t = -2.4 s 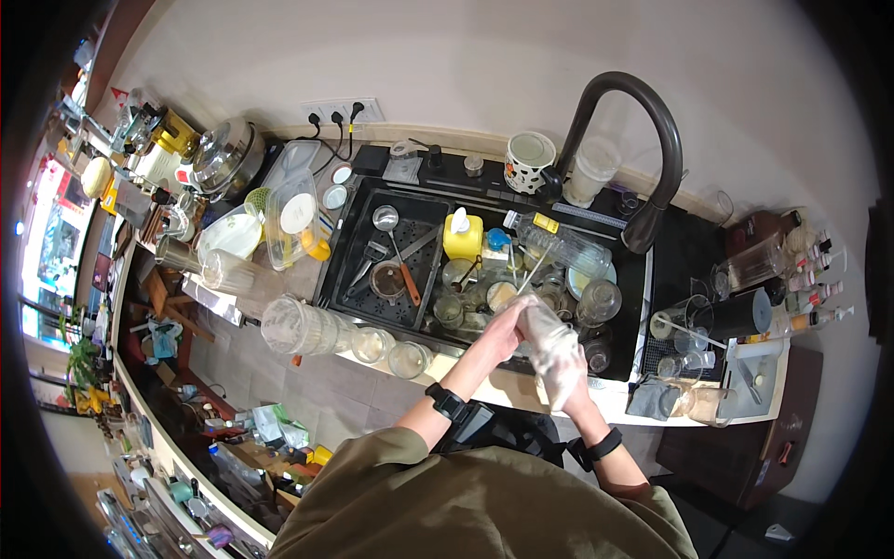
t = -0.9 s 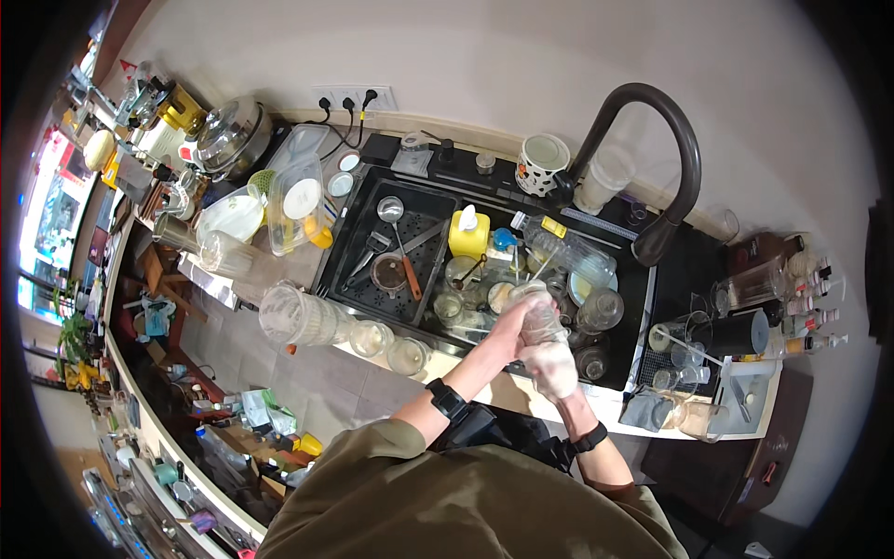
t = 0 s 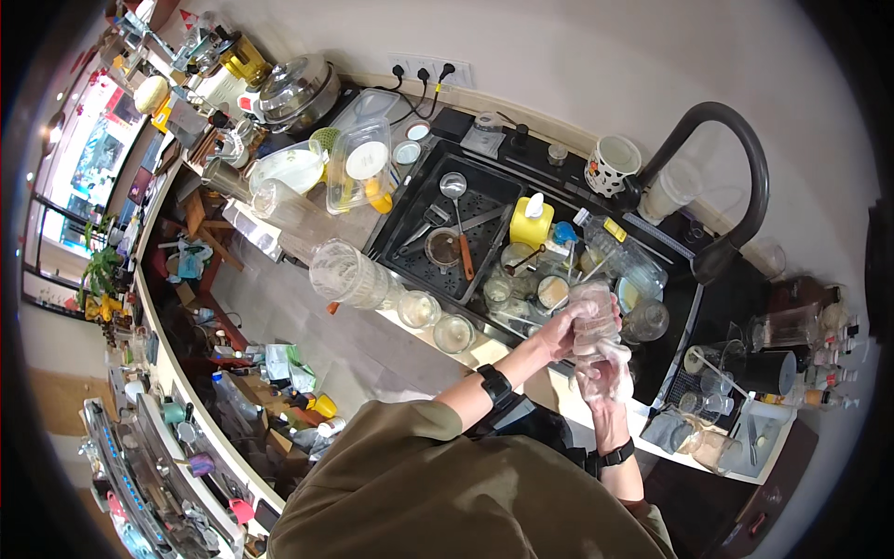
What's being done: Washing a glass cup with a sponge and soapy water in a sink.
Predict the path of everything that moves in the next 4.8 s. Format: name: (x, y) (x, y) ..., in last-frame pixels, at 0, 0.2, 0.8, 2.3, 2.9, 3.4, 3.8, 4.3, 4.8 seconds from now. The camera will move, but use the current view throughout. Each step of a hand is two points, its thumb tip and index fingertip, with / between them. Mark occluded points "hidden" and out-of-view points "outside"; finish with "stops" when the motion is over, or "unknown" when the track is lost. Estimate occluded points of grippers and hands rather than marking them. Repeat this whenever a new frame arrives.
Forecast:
clear glass cup: (595, 319) (599, 325) (591, 325) (600, 340) (603, 336) (575, 315) (527, 290) (518, 301) (507, 309)
soapy sponge: (603, 363) (599, 368) (602, 366) (624, 340) (622, 333) (627, 341) (626, 361) (625, 365) (632, 374)
left hand: (594, 307)/(611, 300) (601, 305)/(603, 301) (593, 305)/(597, 307) (598, 368)/(591, 344) (601, 346)/(594, 339) (566, 319)/(573, 301) (541, 305)/(527, 280) (530, 322)/(522, 299) (516, 322)/(511, 308)
right hand: (617, 356)/(603, 346) (582, 348)/(580, 334) (590, 352)/(583, 347) (607, 336)/(613, 330) (604, 335)/(607, 327) (619, 340)/(624, 332) (623, 362)/(625, 352) (617, 364)/(620, 355) (627, 373)/(627, 364)

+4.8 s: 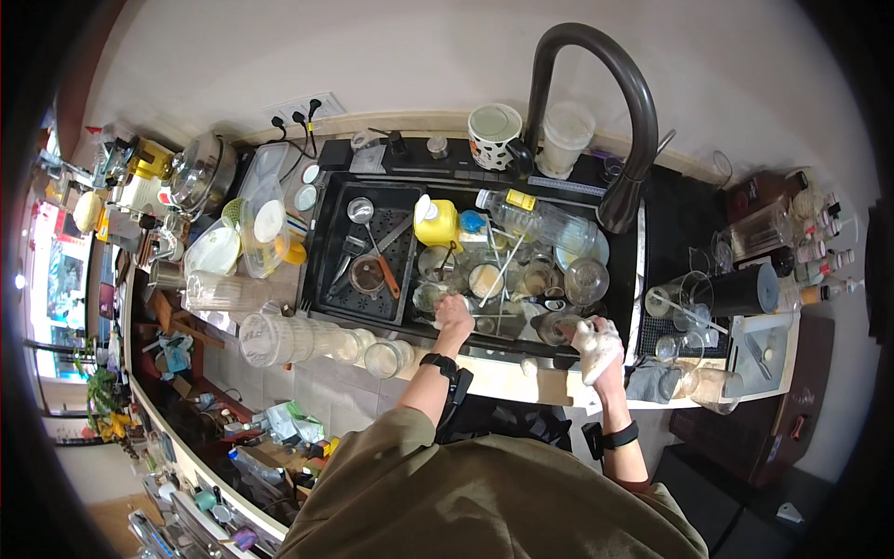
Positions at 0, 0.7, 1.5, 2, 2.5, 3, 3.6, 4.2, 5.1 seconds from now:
soapy sponge: (590, 340) (610, 345) (605, 359) (610, 346) (586, 323) (572, 302) (595, 297) (584, 310) (550, 331)
clear plastic measuring cup: (585, 281) (585, 281) (597, 277) (557, 257) (536, 278) (521, 276) (520, 290) (535, 290) (523, 297)
left hand: (466, 320)/(457, 307) (491, 323)/(477, 312) (598, 300)/(586, 253) (565, 285)/(537, 234) (538, 301)/(521, 259) (538, 296)/(504, 265) (536, 291)/(505, 267) (553, 284)/(528, 279) (502, 262)/(515, 269)
right hand: (584, 340)/(581, 331) (605, 342)/(608, 338) (603, 350)/(608, 348) (607, 338)/(616, 335) (582, 314)/(589, 308) (570, 312)/(570, 303) (586, 298)/(592, 297) (582, 299)/(579, 294) (541, 330)/(541, 326)

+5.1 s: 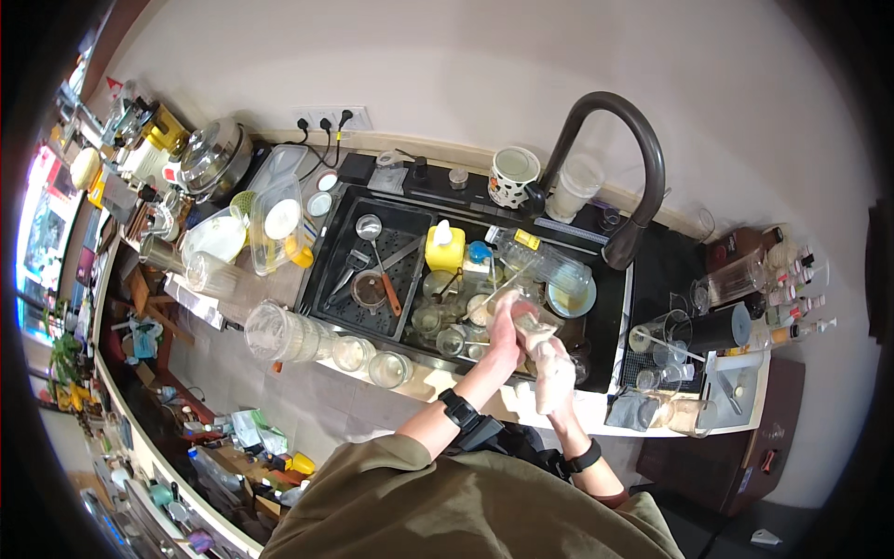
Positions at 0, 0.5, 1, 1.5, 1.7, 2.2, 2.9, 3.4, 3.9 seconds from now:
left hand: (507, 291)/(517, 298) (530, 299)/(531, 298) (530, 306)/(544, 306) (527, 304)/(543, 304) (539, 304)/(549, 306) (537, 311)/(548, 306) (531, 304)/(546, 298) (527, 305)/(543, 304) (525, 299)/(528, 300)
right hand: (540, 354)/(539, 350) (526, 356)/(523, 330) (534, 337)/(533, 301) (528, 320)/(520, 301) (512, 334)/(518, 308) (524, 326)/(522, 311) (534, 323)/(532, 301) (531, 319)/(524, 302) (531, 319)/(521, 302)

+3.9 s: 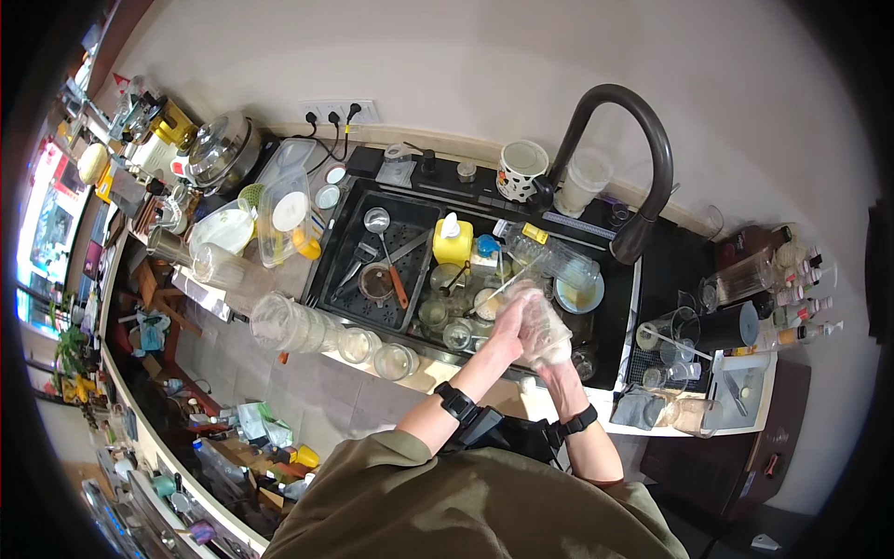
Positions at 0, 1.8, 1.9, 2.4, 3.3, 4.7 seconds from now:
soapy sponge: (550, 347) (565, 307) (578, 308) (570, 305) (586, 297) (568, 294)
clear plastic measuring cup: (536, 321) (546, 316) (548, 318) (545, 314) (535, 317) (548, 296)
left hand: (532, 293)/(536, 295) (531, 338)/(531, 297) (545, 339)/(543, 320) (549, 338)/(537, 314) (537, 312)/(542, 307) (522, 299)/(531, 301)
right hand: (538, 314)/(528, 296) (549, 291)/(555, 292) (560, 290)/(559, 290) (549, 289)/(549, 290) (584, 318)/(591, 300) (546, 309)/(552, 293)

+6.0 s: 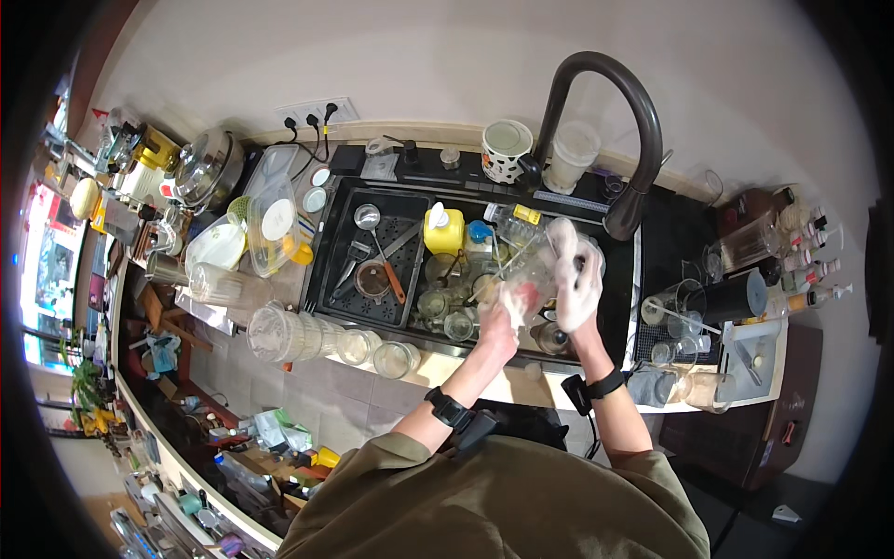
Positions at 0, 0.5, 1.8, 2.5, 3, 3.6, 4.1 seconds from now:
soapy sponge: (568, 259) (566, 308) (575, 347) (592, 342) (612, 339) (582, 320) (561, 322)
clear plastic measuring cup: (538, 275) (535, 295) (549, 126) (569, 125) (563, 129) (575, 136) (575, 136)
left hand: (506, 287)/(517, 282) (526, 294)/(521, 278) (579, 147)/(537, 98) (599, 141)/(561, 102) (593, 151)/(579, 123) (545, 225)/(530, 211) (498, 312)/(486, 314)
right hand: (557, 274)/(567, 254) (563, 276)/(537, 275) (584, 355)/(583, 355) (601, 353)/(600, 351) (619, 348)/(617, 346) (585, 322)/(590, 323) (563, 321)/(568, 313)

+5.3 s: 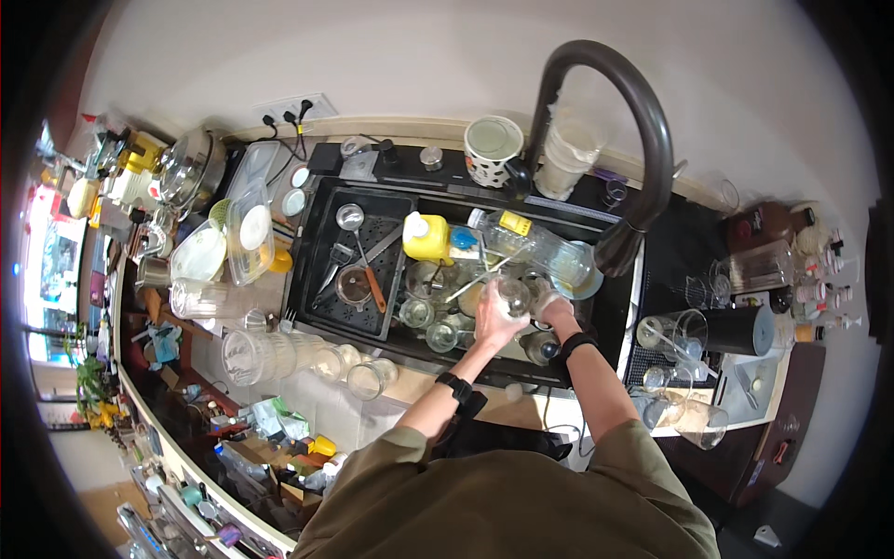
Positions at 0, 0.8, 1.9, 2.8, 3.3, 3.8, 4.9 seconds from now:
soapy sponge: (545, 300) (560, 312) (555, 328) (538, 348) (517, 347) (536, 331) (527, 343)
clear drinking glass: (511, 298) (512, 301) (521, 307) (512, 321) (503, 323) (519, 311) (518, 314)
left hand: (528, 314)/(499, 276) (526, 316)/(503, 276) (524, 305)/(522, 283) (491, 277)/(506, 281) (494, 277)/(501, 284) (516, 281)/(517, 289) (519, 296)/(546, 297)
right hand: (531, 299)/(540, 280) (563, 309)/(563, 303) (540, 343)/(544, 323) (528, 350)/(530, 339) (512, 356)/(517, 331) (541, 340)/(537, 329) (540, 324)/(528, 315)

